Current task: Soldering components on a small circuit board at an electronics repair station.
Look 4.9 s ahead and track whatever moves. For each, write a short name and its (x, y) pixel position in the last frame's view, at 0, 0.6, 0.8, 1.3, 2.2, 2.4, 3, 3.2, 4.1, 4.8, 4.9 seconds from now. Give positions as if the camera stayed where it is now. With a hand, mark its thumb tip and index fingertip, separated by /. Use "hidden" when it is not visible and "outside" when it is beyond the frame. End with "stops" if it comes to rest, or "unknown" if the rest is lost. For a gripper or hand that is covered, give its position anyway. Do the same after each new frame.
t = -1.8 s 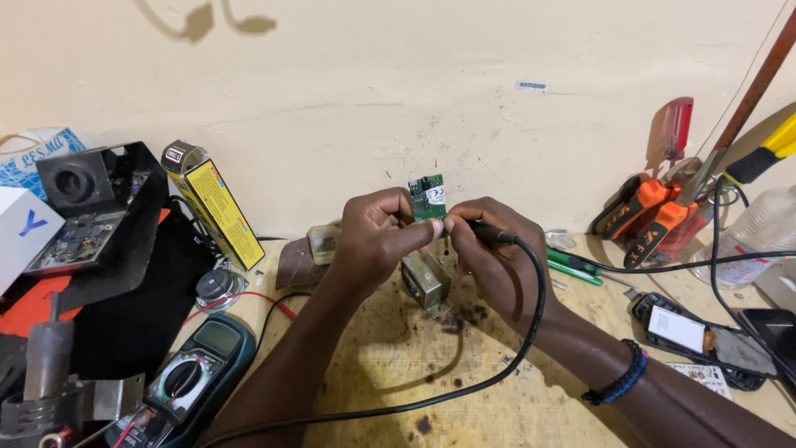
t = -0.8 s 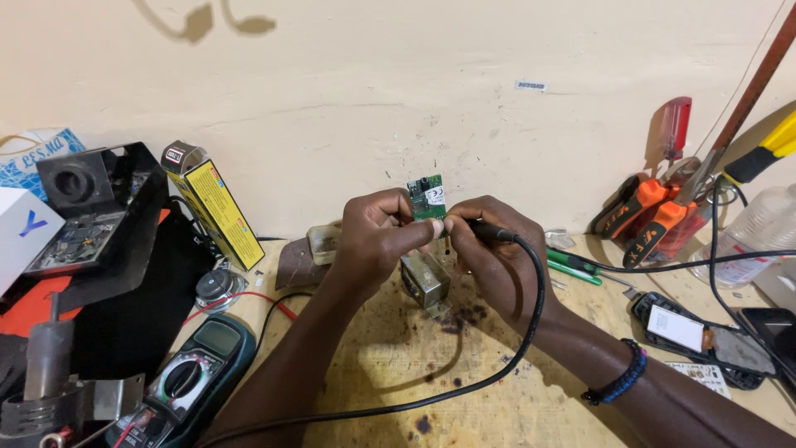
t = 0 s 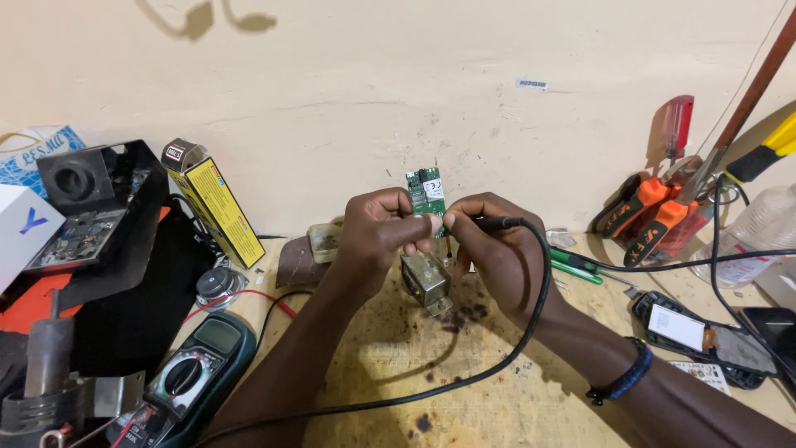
small green circuit board: (428, 202) (421, 200) (421, 200) (420, 200) (405, 193) stops
black corded soldering iron: (486, 223) (489, 220) (491, 220) (491, 220) (555, 177) (548, 184) (531, 194) stops
left hand: (437, 221)/(418, 233) (427, 214)/(415, 225) (423, 213)/(418, 221) (424, 215)/(420, 222) (410, 215)/(391, 221) (406, 214)/(388, 222) (411, 218)/(390, 222) stops
right hand: (454, 210)/(440, 218) (450, 212)/(437, 219) (454, 204)/(443, 210) (459, 208)/(448, 211) (532, 155)/(540, 161) (526, 158)/(538, 161) (502, 176)/(518, 177) stops

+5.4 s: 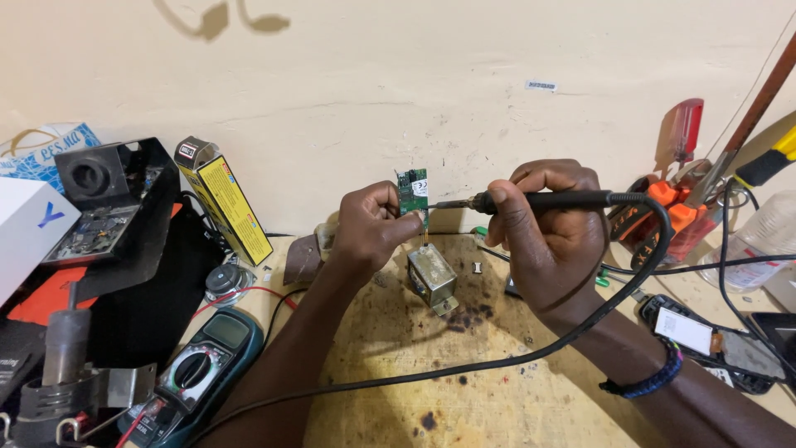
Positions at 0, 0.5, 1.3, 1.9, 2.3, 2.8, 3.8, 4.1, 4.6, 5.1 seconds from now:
small green circuit board: (413, 195) (413, 195) (413, 195) (411, 194) (416, 195) (421, 193) (415, 221) (416, 230) (399, 226) (398, 227)
black corded soldering iron: (532, 202) (535, 200) (533, 202) (540, 202) (527, 208) (511, 214) (476, 251) (472, 254) (502, 207) (509, 207)
left hand: (419, 218)/(396, 223) (417, 220)/(396, 223) (422, 219)/(399, 223) (417, 218)/(397, 224) (426, 215)/(413, 219) (431, 208)/(419, 216) (441, 230)/(443, 209) (435, 229)/(439, 222) (401, 211)/(406, 209) (401, 210)/(408, 210)
right hand: (509, 182)/(525, 183) (510, 183)/(528, 184) (505, 183)/(522, 187) (517, 179)/(533, 185) (494, 191)/(512, 189) (472, 199)/(477, 199) (440, 233)/(439, 231) (443, 233)/(442, 234) (477, 196)/(482, 190) (476, 200)/(492, 192)

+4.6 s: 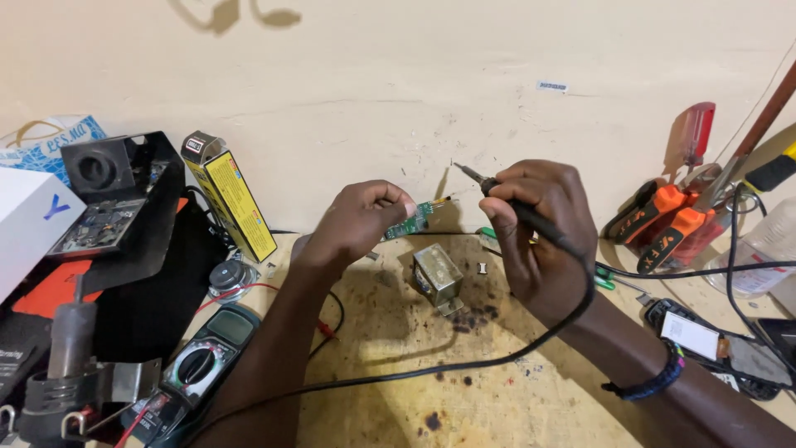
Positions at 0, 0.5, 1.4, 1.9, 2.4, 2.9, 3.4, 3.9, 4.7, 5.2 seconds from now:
small green circuit board: (407, 224) (405, 226) (402, 240) (402, 248) stops
black corded soldering iron: (516, 207) (521, 207) (513, 222) (509, 227) stops
left hand: (410, 209)/(415, 208) (409, 209)/(415, 209) (411, 222)/(415, 229) (413, 231)/(415, 236) stops
right hand: (491, 195)/(496, 189) (488, 200)/(505, 192) (478, 217)/(495, 213) (477, 224)/(489, 219) stops

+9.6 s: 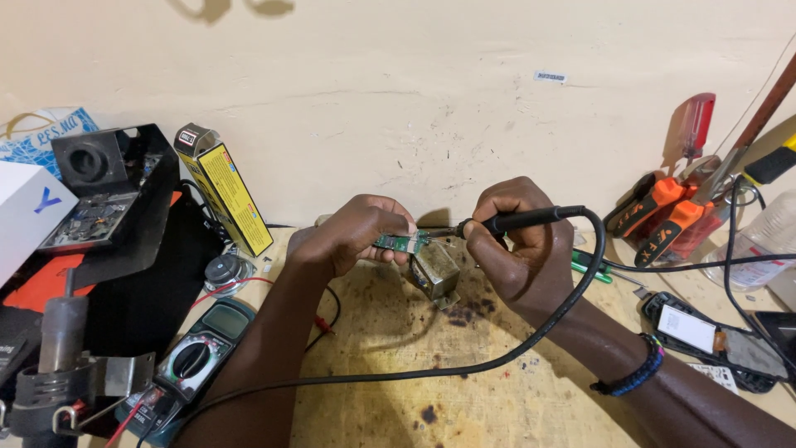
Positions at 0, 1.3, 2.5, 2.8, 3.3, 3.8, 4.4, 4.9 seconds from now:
small green circuit board: (398, 243) (399, 240) (409, 235) (412, 236) (411, 235) (414, 234) (421, 236) (420, 226)
black corded soldering iron: (501, 223) (517, 218) stops
left hand: (411, 226)/(414, 229) (410, 225)/(413, 227) (419, 217)/(433, 218) stops
right hand: (470, 218)/(480, 217) (479, 208)/(489, 207) (485, 204)/(492, 206) stops

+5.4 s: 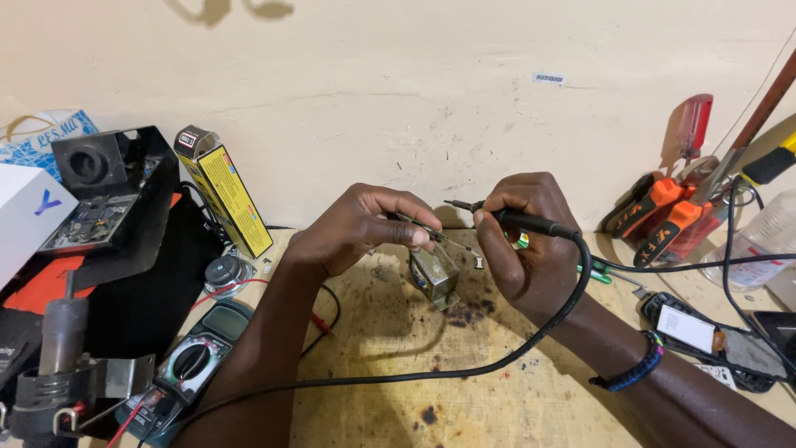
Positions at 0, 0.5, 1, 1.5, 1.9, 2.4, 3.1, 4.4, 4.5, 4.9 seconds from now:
small green circuit board: (415, 224) (421, 233) (420, 249) (425, 256) (435, 261) stops
black corded soldering iron: (512, 218) (513, 218) (513, 217) (512, 218) (480, 180) outside outside outside stops
left hand: (426, 242)/(436, 222) (429, 247)/(443, 225) (435, 258)/(440, 229) (438, 262)/(435, 225) (425, 175)/(444, 224) (405, 189)/(413, 175) (333, 239)/(349, 243) (395, 196)/(420, 250) (395, 195)/(423, 247) (387, 200)/(418, 254)
right hand: (484, 207)/(489, 207) (483, 205)/(487, 205) (485, 203)/(489, 204) (485, 205)/(490, 206) (463, 170)/(481, 155) outside (5, 156)/(3, 150) (22, 397)/(32, 394) outside outside

